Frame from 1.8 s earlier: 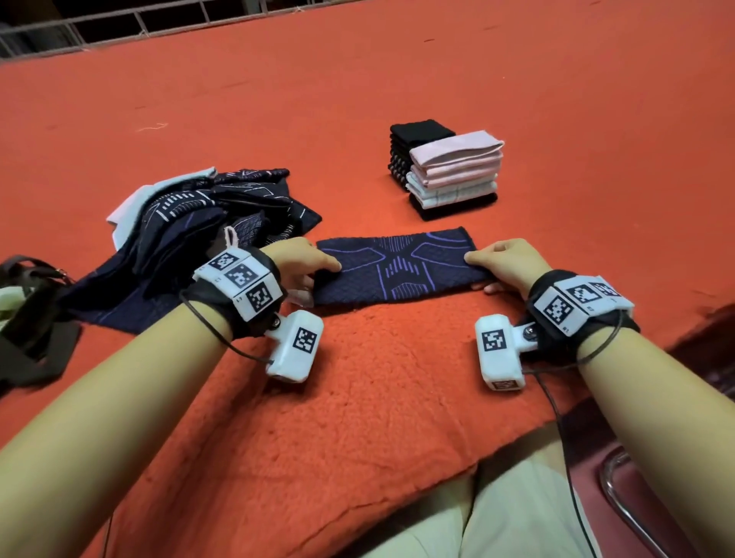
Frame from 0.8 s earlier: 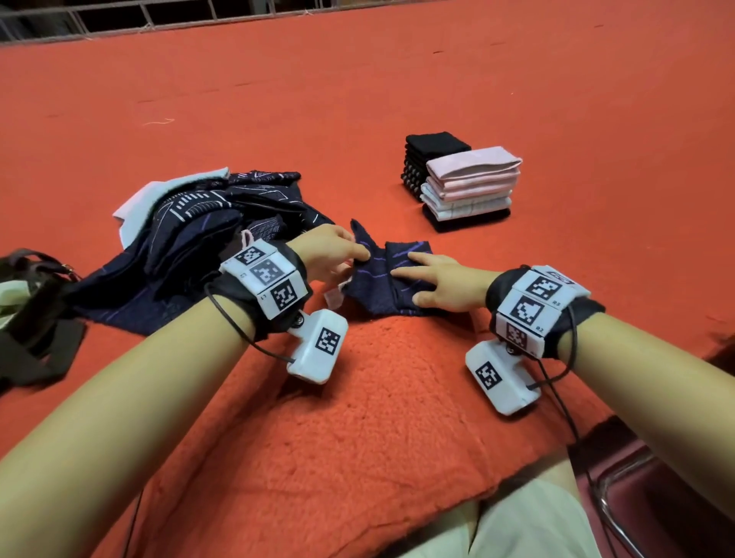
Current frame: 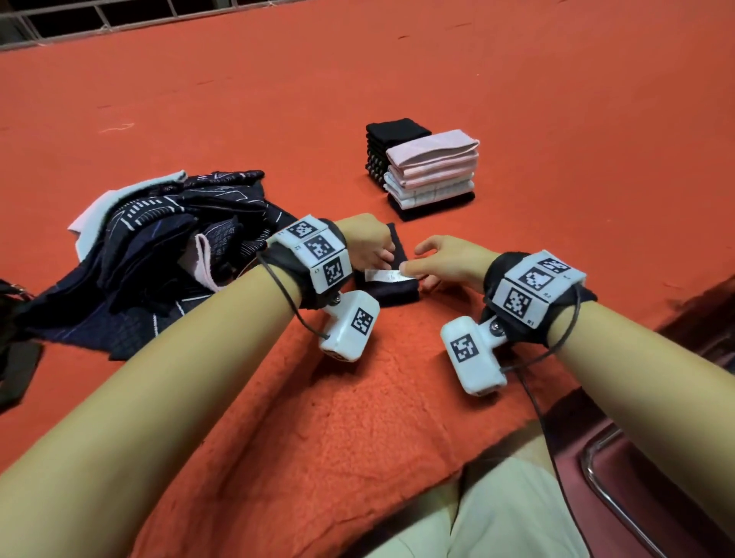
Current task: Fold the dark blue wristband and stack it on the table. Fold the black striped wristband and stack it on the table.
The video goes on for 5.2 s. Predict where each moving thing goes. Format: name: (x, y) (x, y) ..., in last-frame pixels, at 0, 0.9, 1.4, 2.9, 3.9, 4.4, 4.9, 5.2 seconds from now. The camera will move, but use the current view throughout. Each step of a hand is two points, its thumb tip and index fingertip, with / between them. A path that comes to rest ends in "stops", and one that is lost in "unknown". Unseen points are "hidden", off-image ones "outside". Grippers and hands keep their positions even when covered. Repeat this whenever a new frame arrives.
dark blue wristband with purple stripes: (394, 280) (387, 237) (405, 219) (433, 154) (433, 140) stops
black wristband with white stripes: hidden hidden hidden hidden (202, 327) (202, 327) (181, 325) (176, 322)
left hand: (392, 246)/(397, 252) (360, 218)/(364, 218) (372, 183)/(376, 209) (405, 154)/(403, 165) (359, 136)/(358, 143) (184, 194)/(181, 205) (142, 314)/(107, 344) (143, 327)/(114, 346)
right hand: (398, 268)/(411, 253) (415, 244)/(423, 237) (429, 192)/(416, 199) (454, 130)/(457, 129) (448, 108)/(443, 112) (275, 201)/(280, 205) (185, 295)/(227, 280) (198, 325)/(224, 324)

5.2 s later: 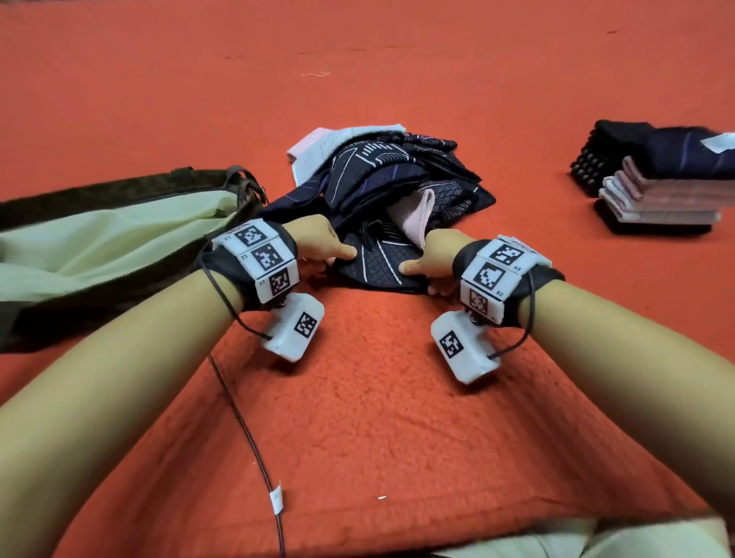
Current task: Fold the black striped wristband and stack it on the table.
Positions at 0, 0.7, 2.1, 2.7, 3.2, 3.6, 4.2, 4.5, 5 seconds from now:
black wristband with white stripes: (379, 259) (480, 282) (560, 284) (601, 304) (599, 298) (557, 281) (563, 276) (602, 272) (664, 286)
left hand: (354, 253)/(334, 261) (461, 316)/(439, 335) (512, 239)/(518, 233) (590, 288)/(586, 273) (570, 302)/(553, 246) (535, 318)/(558, 282) (528, 283)/(546, 276) (563, 255)/(595, 253) (642, 254)/(669, 251)
right hand: (399, 267)/(425, 275) (531, 270)/(538, 275) (634, 295)/(650, 286) (635, 299)/(645, 289) (638, 297)/(645, 295) (551, 259)/(563, 259) (601, 263)/(583, 245) (634, 229)/(624, 246) (679, 242)/(692, 258)

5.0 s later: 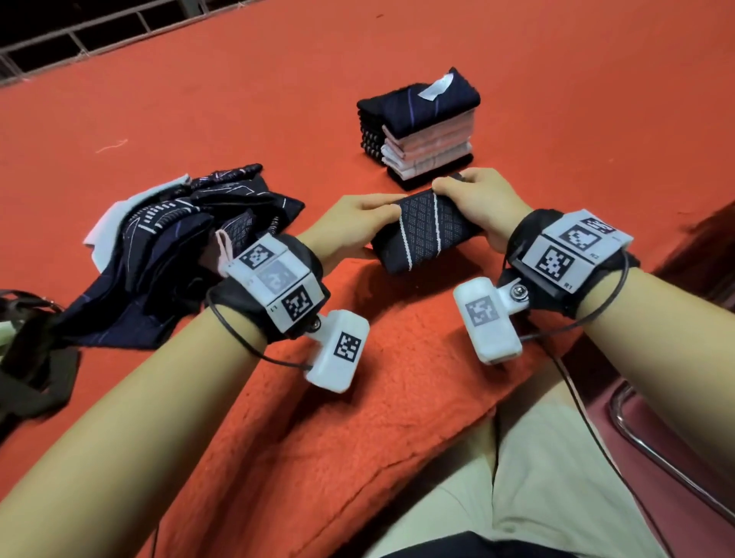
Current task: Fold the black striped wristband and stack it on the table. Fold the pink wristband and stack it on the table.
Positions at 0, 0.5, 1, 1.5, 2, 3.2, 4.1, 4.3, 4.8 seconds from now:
black wristband with white stripes: (423, 228) (440, 116) (420, 91) (423, 104) (426, 116) (429, 94) stops
pink wristband: (222, 251) hidden hidden hidden hidden (220, 260) (202, 205) (215, 175) (272, 146)
left hand: (397, 209)/(416, 197) (398, 117)/(398, 118) (389, 86)/(388, 89) (409, 92)/(403, 86) (410, 114)/(395, 108) (196, 238)/(202, 228) (181, 154)/(171, 155) (160, 77)/(157, 86) (213, 13)/(227, 42)
right hand: (425, 185)/(437, 194) (462, 82)/(465, 81) (446, 67)/(448, 41) (444, 82)/(433, 79) (444, 94)/(434, 89) (241, 252)/(261, 257) (240, 185)/(248, 187) (225, 101)/(239, 108) (273, 62)/(265, 58)

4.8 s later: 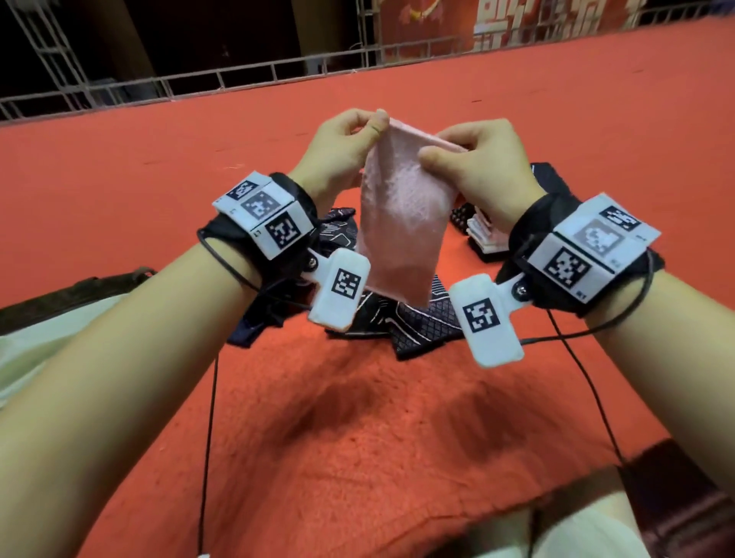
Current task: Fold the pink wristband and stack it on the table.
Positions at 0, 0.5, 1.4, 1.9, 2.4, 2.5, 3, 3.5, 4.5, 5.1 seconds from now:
pink wristband: (404, 213) (487, 233) (503, 305) (534, 311) (534, 311) (535, 312) (517, 306) (484, 306) (514, 293) (511, 294)
left hand: (389, 115)/(393, 135) (427, 286)/(420, 273) (448, 275)/(446, 272) (525, 304)/(519, 303) (530, 330)/(520, 280) (530, 332)/(518, 280) (523, 328)/(506, 284) (470, 276)/(469, 281) (508, 239)/(511, 254) (497, 274)/(506, 286)
right hand: (422, 154)/(417, 150) (545, 173)/(545, 174) (554, 311)/(569, 319) (554, 310)/(568, 316) (554, 309)/(569, 316) (555, 309)/(570, 316) (514, 287)/(523, 287) (490, 295)/(476, 300) (541, 260)/(535, 252) (529, 279)/(541, 260)

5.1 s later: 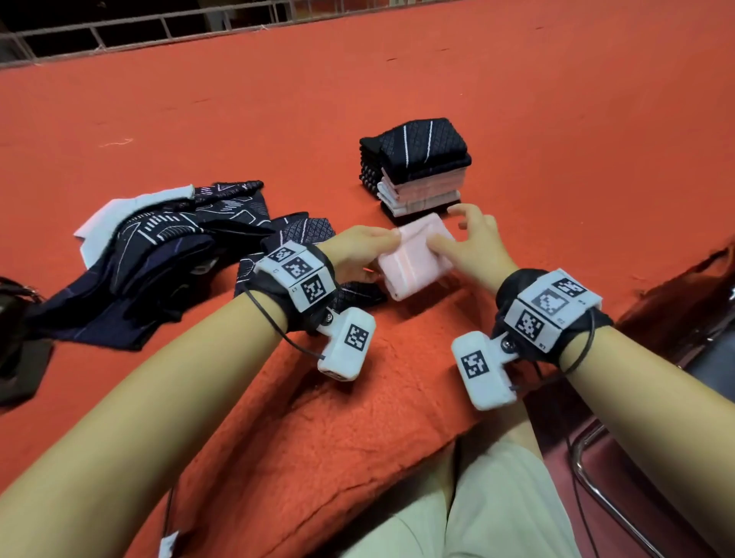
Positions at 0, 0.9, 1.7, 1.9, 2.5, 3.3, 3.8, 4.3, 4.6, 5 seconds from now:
pink wristband: (416, 255) (419, 287) (402, 267) (399, 270) (415, 252) (428, 230) (427, 231) (430, 231) (433, 234) (460, 229)
left hand: (399, 237)/(408, 248) (393, 287)/(409, 271) (374, 268)/(367, 267) (378, 265)/(372, 272) (384, 247)/(394, 248) (398, 228)/(408, 231) (390, 242)/(388, 242) (417, 159)/(404, 207) (395, 180)/(408, 212) (436, 214)/(454, 231)
right hand: (431, 238)/(442, 218) (452, 303)/(443, 297) (410, 241)/(420, 250) (405, 243)/(422, 241) (445, 213)/(448, 228) (477, 204)/(467, 209) (475, 196)/(469, 199) (466, 189)/(455, 192) (447, 203)/(448, 203) (491, 201)/(481, 222)

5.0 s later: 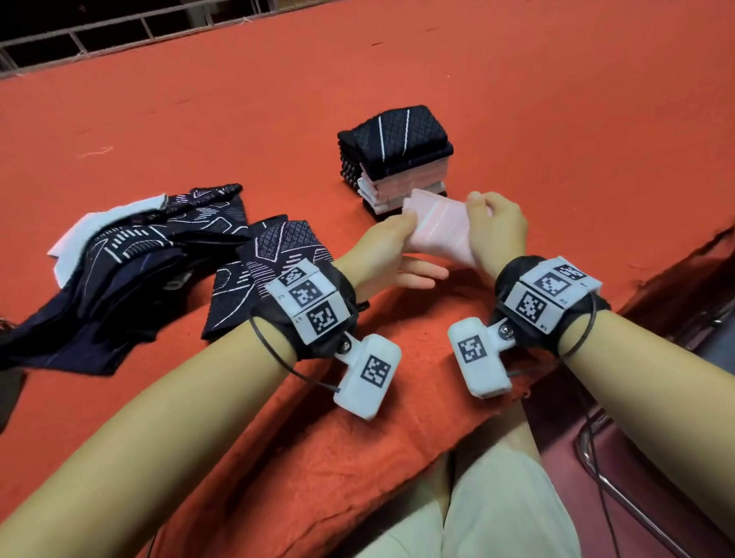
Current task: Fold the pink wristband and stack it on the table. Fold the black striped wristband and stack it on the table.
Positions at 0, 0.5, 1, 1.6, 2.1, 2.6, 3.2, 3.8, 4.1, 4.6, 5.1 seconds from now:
pink wristband: (440, 227) (414, 241) (414, 249) (422, 228) (437, 230) (430, 237) (430, 234) (450, 220) stops
black wristband with pink stripes: (283, 253) (283, 253) (283, 253) (283, 253) (283, 253) (283, 253) (283, 253) (283, 253) (301, 276) (290, 266) (303, 281)
left hand: (412, 213)/(433, 229) (394, 224)/(414, 234) (395, 249)/(410, 240) (401, 221)/(400, 232) (419, 243)/(418, 260) (410, 245)/(410, 260) (422, 249)/(424, 271) (329, 235)/(330, 246) (272, 279)/(264, 287) (257, 233)/(260, 243) (216, 279)/(217, 267)
right hand: (473, 193)/(464, 217) (416, 207)/(420, 201) (417, 204)/(417, 205) (440, 198)/(448, 201) (461, 204)/(454, 209) (434, 232)/(446, 208) (434, 238)/(445, 212) (398, 229)/(398, 219) (326, 283)/(350, 277) (322, 264)/(305, 240) (371, 250)/(368, 247)

